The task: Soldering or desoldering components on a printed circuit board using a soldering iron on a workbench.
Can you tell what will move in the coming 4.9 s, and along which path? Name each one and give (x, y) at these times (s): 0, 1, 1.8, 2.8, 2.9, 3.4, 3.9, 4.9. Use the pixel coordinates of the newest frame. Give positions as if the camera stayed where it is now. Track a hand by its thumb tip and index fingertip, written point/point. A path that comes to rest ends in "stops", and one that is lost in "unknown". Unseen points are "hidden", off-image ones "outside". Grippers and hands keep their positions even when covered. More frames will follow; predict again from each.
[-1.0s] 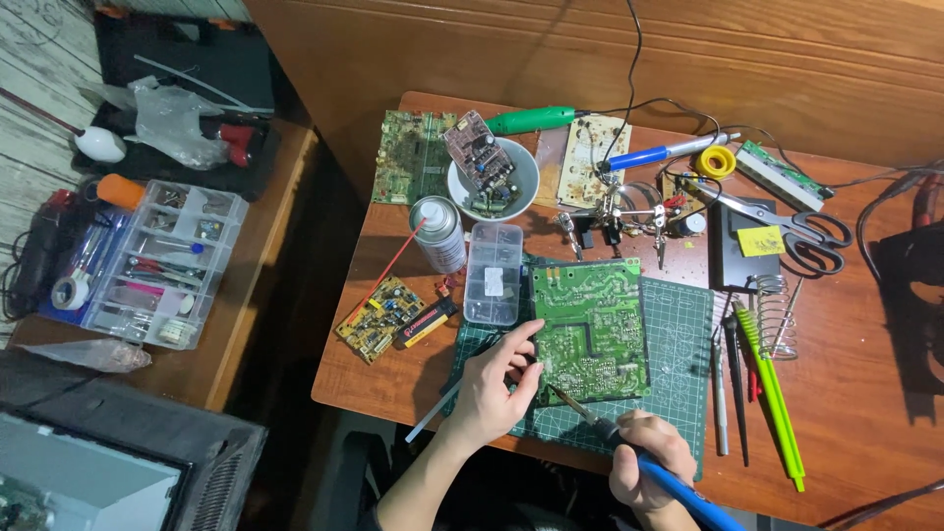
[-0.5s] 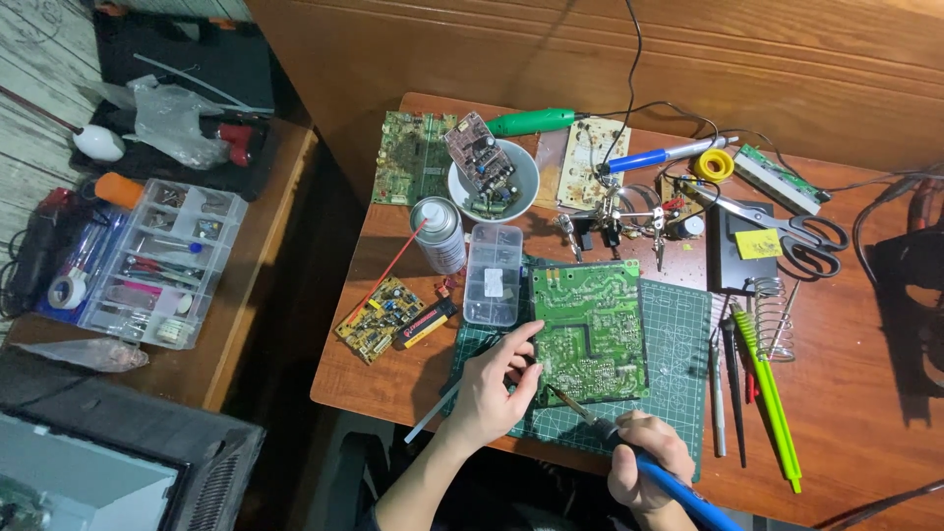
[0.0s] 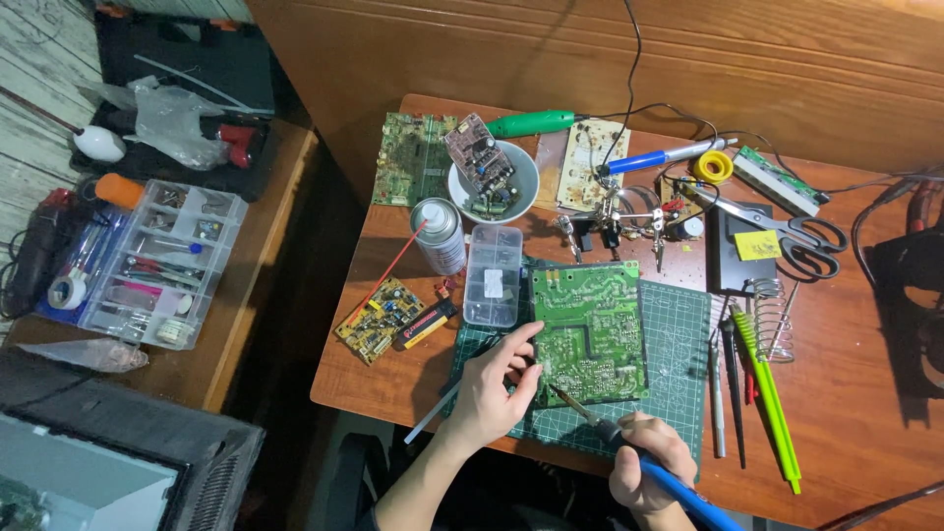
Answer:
blue-handled soldering iron: (643, 462) (641, 462) (642, 462) (640, 462) (640, 461) (644, 465) (644, 463) (666, 470)
right hand: (628, 448)/(627, 436) (627, 452)/(626, 438) (625, 451)/(625, 437) (625, 450)/(624, 436) (623, 449)/(622, 434) (631, 452)/(630, 438) (626, 449)/(625, 437) (648, 455)/(645, 438)

